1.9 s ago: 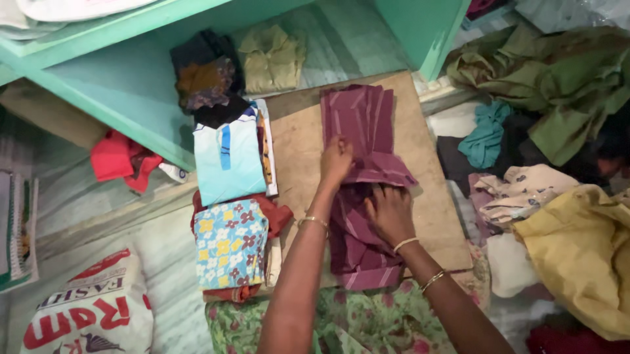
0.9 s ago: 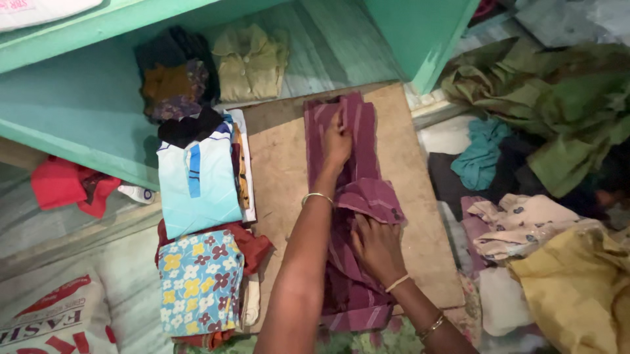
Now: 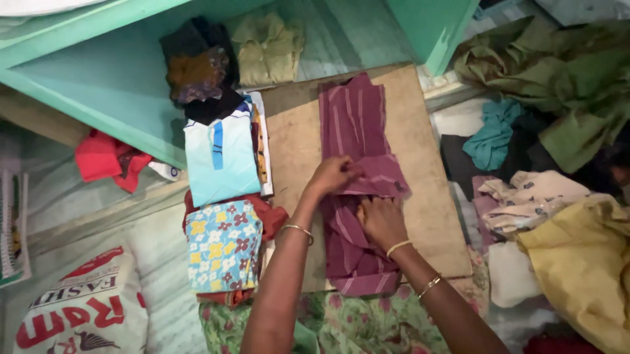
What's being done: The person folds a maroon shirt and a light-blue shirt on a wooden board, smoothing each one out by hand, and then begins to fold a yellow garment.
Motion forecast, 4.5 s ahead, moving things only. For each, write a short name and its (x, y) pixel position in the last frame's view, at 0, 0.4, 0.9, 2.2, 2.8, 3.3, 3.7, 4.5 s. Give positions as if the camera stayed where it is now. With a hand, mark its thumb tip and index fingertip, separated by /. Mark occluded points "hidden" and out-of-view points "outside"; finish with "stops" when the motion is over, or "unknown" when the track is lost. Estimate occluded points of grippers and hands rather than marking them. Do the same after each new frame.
left hand: (357, 173)/(351, 170) (285, 167)/(286, 156) (281, 168)/(282, 165) (360, 196)/(350, 197) (354, 187)/(346, 183) (397, 170)/(378, 145) (392, 136)/(379, 112) (388, 99)/(382, 81)
right hand: (362, 211)/(366, 206) (357, 202)/(365, 172) (353, 210)/(364, 181) (385, 208)/(387, 190) (362, 205)/(371, 180) (362, 209)/(367, 187) (365, 208)/(373, 181) (365, 205)/(368, 176)

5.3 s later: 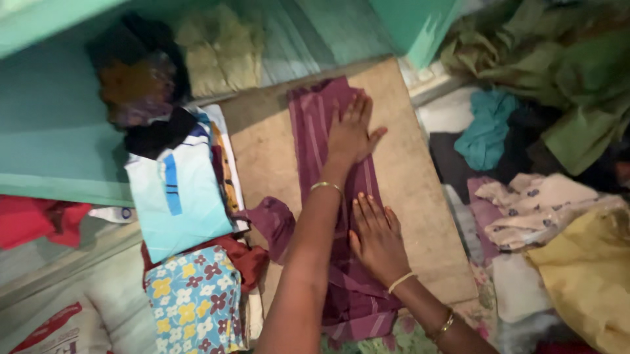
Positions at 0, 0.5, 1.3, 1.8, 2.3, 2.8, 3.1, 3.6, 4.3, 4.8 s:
maroon striped shirt: (343, 205) (340, 202) (341, 199) (339, 199) (344, 217) (346, 200) (343, 213) (345, 206) (346, 214) (342, 224)
left hand: (385, 129)/(367, 97) (387, 134)/(379, 111) (390, 181)/(369, 152) (384, 229)/(367, 201) (280, 216)/(251, 207) (276, 191)/(270, 185) (202, 189)/(204, 182) (200, 201)/(198, 197) (203, 240)/(201, 226) (139, 219)/(132, 227)
right hand: (352, 234)/(356, 201) (351, 235)/(357, 203) (352, 259)/(353, 228) (356, 257)/(354, 231) (347, 239)/(346, 224) (342, 246)/(341, 232) (343, 245)/(343, 233) (341, 245)/(342, 235) (345, 244)/(345, 234) (347, 243)/(341, 230)

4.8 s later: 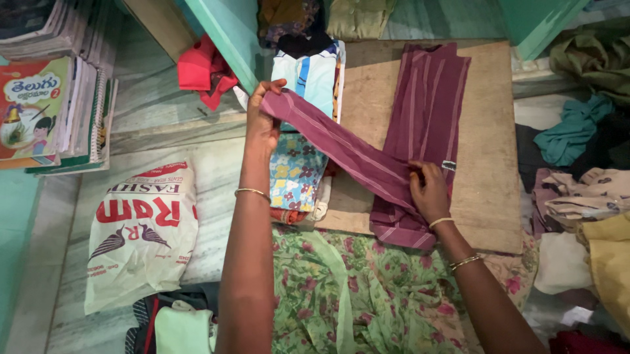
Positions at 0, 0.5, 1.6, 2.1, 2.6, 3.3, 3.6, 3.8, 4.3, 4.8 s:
left hand: (278, 91)/(275, 92) (325, 56)/(319, 56) (417, 93)/(436, 61) (410, 149)/(415, 127) (425, 174)/(427, 140) (442, 173)/(429, 139) (440, 172)/(427, 138) (429, 148)/(411, 122) (428, 148)/(414, 128) (404, 170)/(400, 144)
right hand: (413, 174)/(410, 164) (396, 192)/(409, 163) (404, 199)/(424, 207) (421, 195)/(418, 203) (413, 161)/(419, 151) (399, 113)/(407, 89) (398, 100)/(407, 77) (402, 99)/(406, 81) (396, 176)/(405, 148) (402, 174)/(405, 151)

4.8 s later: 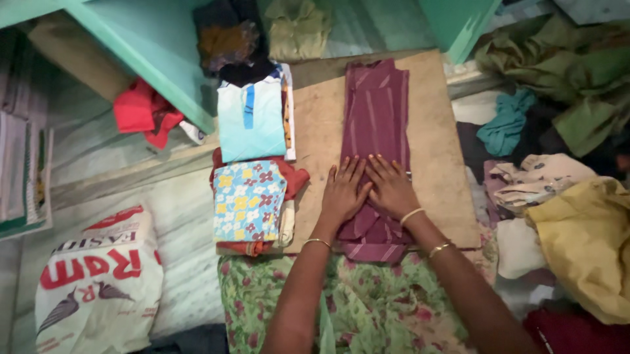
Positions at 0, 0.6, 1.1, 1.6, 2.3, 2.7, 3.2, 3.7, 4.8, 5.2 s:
maroon striped shirt: (376, 159) (377, 160) (378, 157) (380, 159) (381, 157) (382, 161) (386, 158) (390, 182) (391, 157) (386, 158)
left hand: (370, 184)/(362, 159) (332, 195)/(348, 176) (339, 220)/(352, 194) (341, 220)/(355, 199) (352, 236)/(359, 193) (350, 251)/(362, 210) (355, 228)/(355, 186) (365, 249)/(371, 213) (376, 191)/(373, 175) (368, 180)/(348, 165)
right hand: (369, 188)/(368, 164) (415, 206)/(403, 182) (418, 217)/(404, 193) (416, 218)/(407, 208) (420, 202)/(413, 190) (423, 209)/(394, 197) (410, 217)/(401, 198) (422, 229)/(412, 220) (408, 122)/(404, 120) (405, 113)/(418, 103)

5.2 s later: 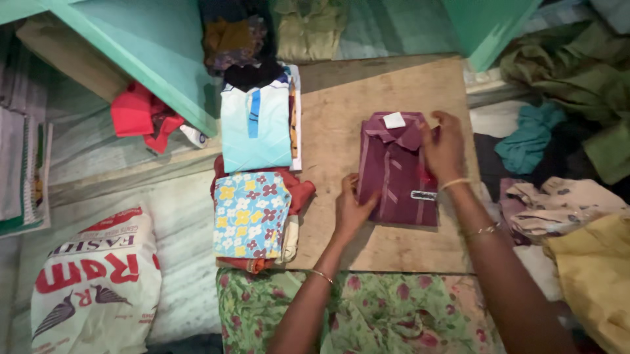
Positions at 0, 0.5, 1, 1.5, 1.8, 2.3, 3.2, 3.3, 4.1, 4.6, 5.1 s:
left hand: (377, 193)/(357, 175) (400, 212)/(379, 181) (397, 230)/(380, 198) (393, 232)/(377, 207) (387, 226)/(376, 206) (390, 158)/(386, 143) (389, 165)/(385, 142) (391, 167)/(386, 143) (376, 211)/(367, 182) (375, 178)/(354, 165) (388, 153)/(378, 144)
right hand: (421, 124)/(435, 113) (376, 167)/(380, 140) (377, 169)/(380, 141) (381, 177)/(392, 143) (382, 179)/(388, 154) (391, 180)/(389, 155) (389, 178)/(397, 151) (387, 178)/(396, 150) (371, 214)/(378, 184) (423, 171)/(448, 159) (422, 155)/(421, 145)

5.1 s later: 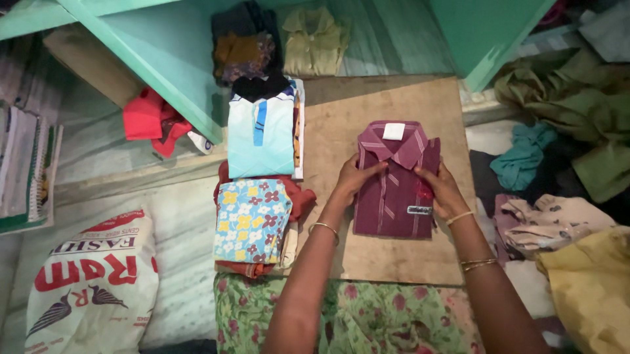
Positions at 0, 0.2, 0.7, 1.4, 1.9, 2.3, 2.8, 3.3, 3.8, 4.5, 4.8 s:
maroon striped shirt: (396, 181) (393, 188) (368, 146) (288, 126) (291, 118) (284, 125) (285, 124) (284, 123) (264, 122) stops
left hand: (386, 165)/(376, 157) (379, 164)/(369, 154) (332, 145)/(328, 122) (245, 126)/(228, 110) (247, 103)/(225, 84) (283, 125)/(259, 100) (282, 124)/(262, 98) (284, 124)/(269, 99) (292, 146)/(270, 124) (205, 190)/(219, 194) (212, 197)/(235, 201)
right hand: (418, 169)/(417, 159) (421, 166)/(416, 164) (386, 134)/(380, 106) (302, 95)/(309, 67) (313, 88)/(328, 64) (258, 108)/(256, 83) (255, 109)/(260, 88) (264, 113)/(270, 86) (368, 190)/(376, 165) (427, 190)/(447, 171) (424, 196)/(445, 175)

